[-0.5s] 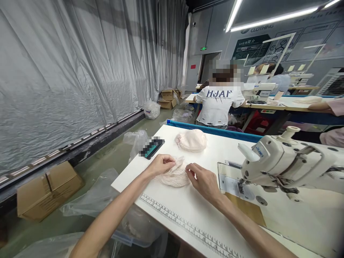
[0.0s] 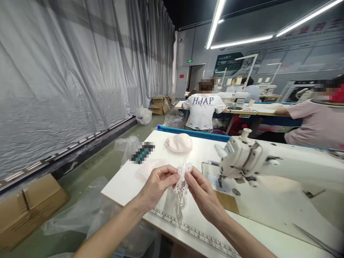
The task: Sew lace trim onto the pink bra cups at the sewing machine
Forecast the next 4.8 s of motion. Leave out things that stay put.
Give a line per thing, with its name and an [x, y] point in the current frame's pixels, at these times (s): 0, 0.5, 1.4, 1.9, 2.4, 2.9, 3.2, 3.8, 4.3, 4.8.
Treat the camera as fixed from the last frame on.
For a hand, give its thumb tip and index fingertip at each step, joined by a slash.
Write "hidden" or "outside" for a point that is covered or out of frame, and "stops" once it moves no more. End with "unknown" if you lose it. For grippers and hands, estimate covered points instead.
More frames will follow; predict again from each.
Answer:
pale pink lace piece: [178, 191] [184, 205] [215, 212] [220, 214] [215, 206] stops
pale pink lace piece: [185, 183] [218, 202] [273, 233] [280, 234] stops
sheer pink mesh cup lining: hidden hidden hidden hidden hidden [313, 211] outside outside outside [300, 247]
left hand: [181, 176]/[179, 178] [204, 195]/[205, 198] [225, 237]/[241, 228] [221, 234]/[245, 233] [268, 255]/[290, 257] [278, 200]/[290, 197] [326, 212]/[328, 210] outside outside [249, 210]/[253, 207]

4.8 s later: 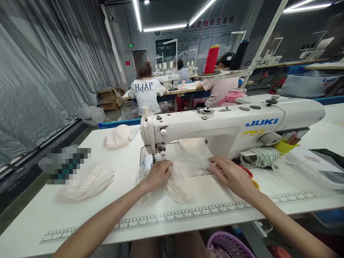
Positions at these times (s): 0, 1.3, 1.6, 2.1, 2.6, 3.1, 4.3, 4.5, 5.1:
pale pink lace piece: [144, 181] [144, 181] [144, 181] [144, 181] [144, 181] [144, 181] [144, 181] [144, 181] [157, 183]
sheer pink mesh cup lining: [193, 181] [202, 182] [206, 179] stops
sheer pink mesh cup lining: hidden hidden [190, 151] [192, 153] [217, 175] outside [127, 256] [136, 191] [152, 192]
left hand: [170, 171]/[174, 167] [184, 170]/[191, 164] [184, 169]/[188, 163] [180, 157]/[189, 153] unknown
right hand: [209, 166]/[207, 162] [203, 172]/[205, 173] [190, 145]/[190, 143] [189, 141]/[190, 141] [240, 158]/[230, 158] [196, 229]/[188, 230] [150, 239]/[159, 249] [150, 183]/[153, 190] [171, 177]/[168, 174]

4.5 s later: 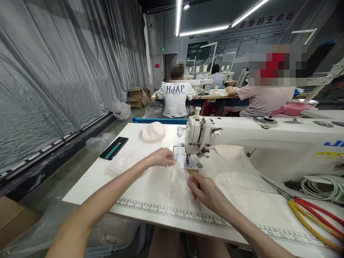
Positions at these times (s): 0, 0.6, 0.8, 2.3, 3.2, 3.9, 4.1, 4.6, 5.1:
pale pink lace piece: [180, 183] [191, 184] [192, 183] [190, 181] [190, 173] stops
sheer pink mesh cup lining: [175, 185] [187, 190] [188, 190] [188, 188] [191, 183] [191, 180] [191, 180] [191, 181] [191, 177]
left hand: [174, 164]/[172, 166] [185, 169]/[186, 173] [184, 169]/[186, 172] [188, 173]/[188, 172] [197, 197]/[189, 185] [185, 175]/[187, 181] [185, 178]/[188, 184] [186, 179]/[187, 186] [188, 181]/[193, 184]
right hand: [190, 181]/[192, 188] [209, 182]/[204, 178] [208, 183]/[201, 174] [195, 174]/[193, 173] [196, 185]/[196, 186] [197, 179]/[194, 184] [200, 181]/[197, 188] [199, 188]/[197, 193] [197, 189]/[197, 192]

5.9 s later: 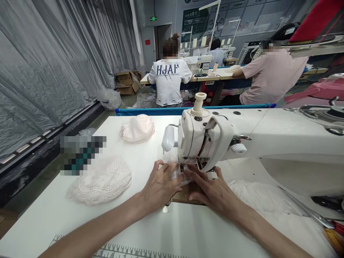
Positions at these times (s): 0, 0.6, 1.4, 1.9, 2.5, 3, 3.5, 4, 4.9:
pale pink lace piece: [177, 163] [176, 163] [178, 162] [175, 163] [172, 200] outside outside outside outside
sheer pink mesh cup lining: [172, 159] [170, 159] [171, 160] [167, 160] [163, 215] outside outside outside outside
left hand: [181, 184]/[186, 176] [181, 184]/[186, 175] [179, 183]/[181, 179] [180, 188]/[178, 179] [172, 180]/[169, 171] outside outside outside outside
right hand: [187, 192]/[182, 172] [190, 193]/[185, 172] [192, 193]/[188, 178] [193, 186]/[189, 180] [185, 194]/[186, 187] outside outside outside outside

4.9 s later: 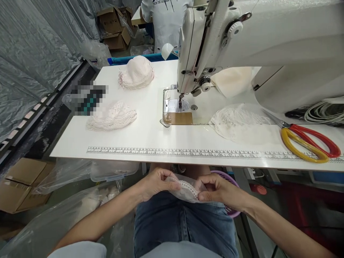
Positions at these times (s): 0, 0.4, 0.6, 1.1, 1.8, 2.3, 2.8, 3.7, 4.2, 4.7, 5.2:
pale pink lace piece: [186, 188] [188, 193] [183, 188] [185, 185] [184, 184] [185, 184] [182, 183] [181, 187] [181, 189] [185, 190] [181, 185]
left hand: [184, 189]/[179, 186] [188, 191]/[182, 190] [190, 187]/[185, 187] [185, 192]/[180, 187] [181, 191]/[182, 181] [181, 183]/[179, 182] [176, 188]/[180, 179] [179, 181]/[175, 186] [188, 190]/[184, 190] [185, 190]/[179, 188] [187, 185]/[184, 185]
right hand: [197, 197]/[196, 198] [198, 208]/[196, 201] [188, 194]/[190, 194] [194, 185]/[199, 190] [192, 186]/[198, 191] [192, 185]/[198, 191] [189, 184]/[195, 189] [187, 191]/[192, 195] [188, 196]/[189, 197] [198, 208]/[197, 203] [185, 187]/[190, 191]

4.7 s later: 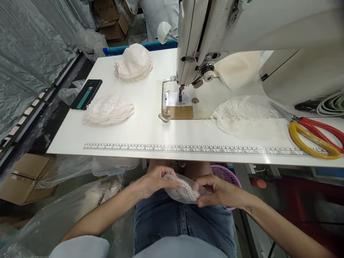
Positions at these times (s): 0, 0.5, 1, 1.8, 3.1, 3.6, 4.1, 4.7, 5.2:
right hand: [197, 205]/[196, 200] [184, 184]/[189, 188] [190, 181]/[198, 187] [186, 184]/[194, 189] [185, 184]/[190, 191] [185, 193]/[187, 193] [197, 202]/[195, 200] [188, 195]/[189, 193] [186, 194]/[190, 195]

